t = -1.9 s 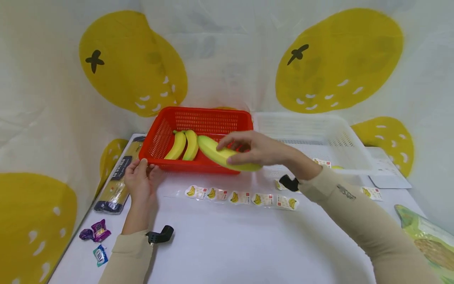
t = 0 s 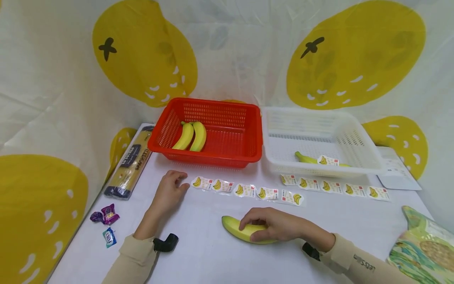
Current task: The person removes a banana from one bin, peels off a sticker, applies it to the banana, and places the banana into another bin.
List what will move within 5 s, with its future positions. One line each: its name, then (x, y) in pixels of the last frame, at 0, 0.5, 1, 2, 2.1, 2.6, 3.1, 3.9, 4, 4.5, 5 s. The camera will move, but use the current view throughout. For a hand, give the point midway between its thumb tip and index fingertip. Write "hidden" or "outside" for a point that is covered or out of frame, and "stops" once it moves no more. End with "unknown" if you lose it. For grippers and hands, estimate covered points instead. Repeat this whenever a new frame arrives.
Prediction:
white banana sticker: (201, 183) (201, 183) (201, 183) (212, 180) (214, 180) (218, 182) (218, 182) (219, 186) (219, 185) (220, 185) (237, 186)
left hand: (192, 182) (191, 182) (191, 181) (201, 178) (204, 178) (210, 180) (210, 177) (211, 179) (210, 179) (209, 179) (197, 176)
right hand: (249, 236) (249, 236) (249, 236) (240, 182) (235, 178) (222, 175) (224, 178) (222, 183) (222, 183) (223, 182) (245, 184)

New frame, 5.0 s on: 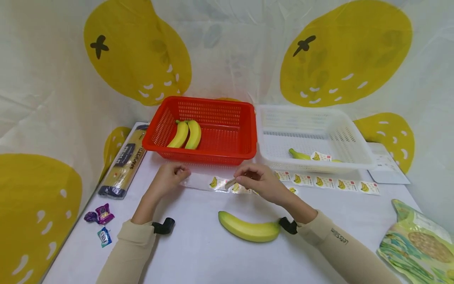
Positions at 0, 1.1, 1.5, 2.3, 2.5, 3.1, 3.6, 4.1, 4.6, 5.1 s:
white banana sticker: (232, 183) (249, 188) (249, 191) (254, 196) (256, 198) (254, 220) (251, 225) stops
left hand: (192, 174) (232, 178) (249, 188) (253, 193) (251, 195) (243, 218) (240, 224) (245, 228) (239, 221) (239, 213)
right hand: (240, 181) (257, 185) (258, 188) (267, 200) (270, 205) (269, 223) (266, 227) (263, 235) stops

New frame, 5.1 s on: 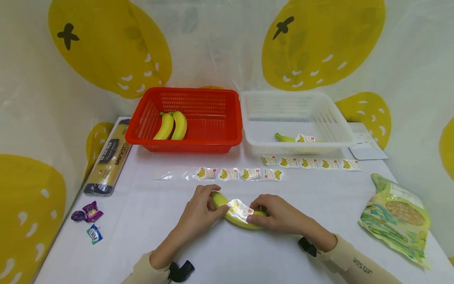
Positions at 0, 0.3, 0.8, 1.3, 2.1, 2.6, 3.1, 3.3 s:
large yellow banana: (238, 215) (238, 200) (236, 199) (237, 201) (238, 202) (238, 200) (260, 132) (278, 106)
white banana sticker: (240, 210) (240, 195) (237, 195) (235, 196) (237, 197) (237, 194) (260, 127) (279, 99)
left hand: (229, 200) (231, 194) (230, 192) (230, 192) (231, 191) (232, 187) (255, 118) (274, 92)
right hand: (253, 219) (253, 206) (249, 205) (313, 140) (359, 138) stops

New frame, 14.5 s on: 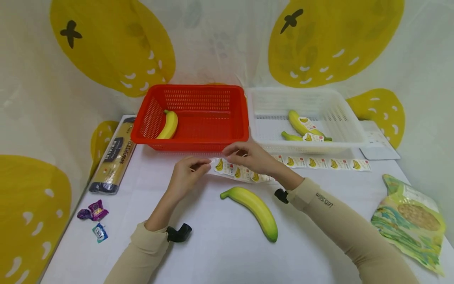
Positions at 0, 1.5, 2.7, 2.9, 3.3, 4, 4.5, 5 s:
clear strip of banana stickers: (233, 170) (233, 176) (233, 175) (231, 174) (225, 172) stops
white banana sticker: (224, 166) (225, 173) (226, 169) (235, 166) (261, 171) (273, 180) (268, 191) (266, 197)
left hand: (214, 165) (219, 164) (211, 166) (206, 165) (201, 165) (212, 162) (261, 182) (261, 189)
right hand: (231, 159) (227, 169) (232, 163) (242, 161) (270, 166) (280, 170) (273, 182) (270, 190)

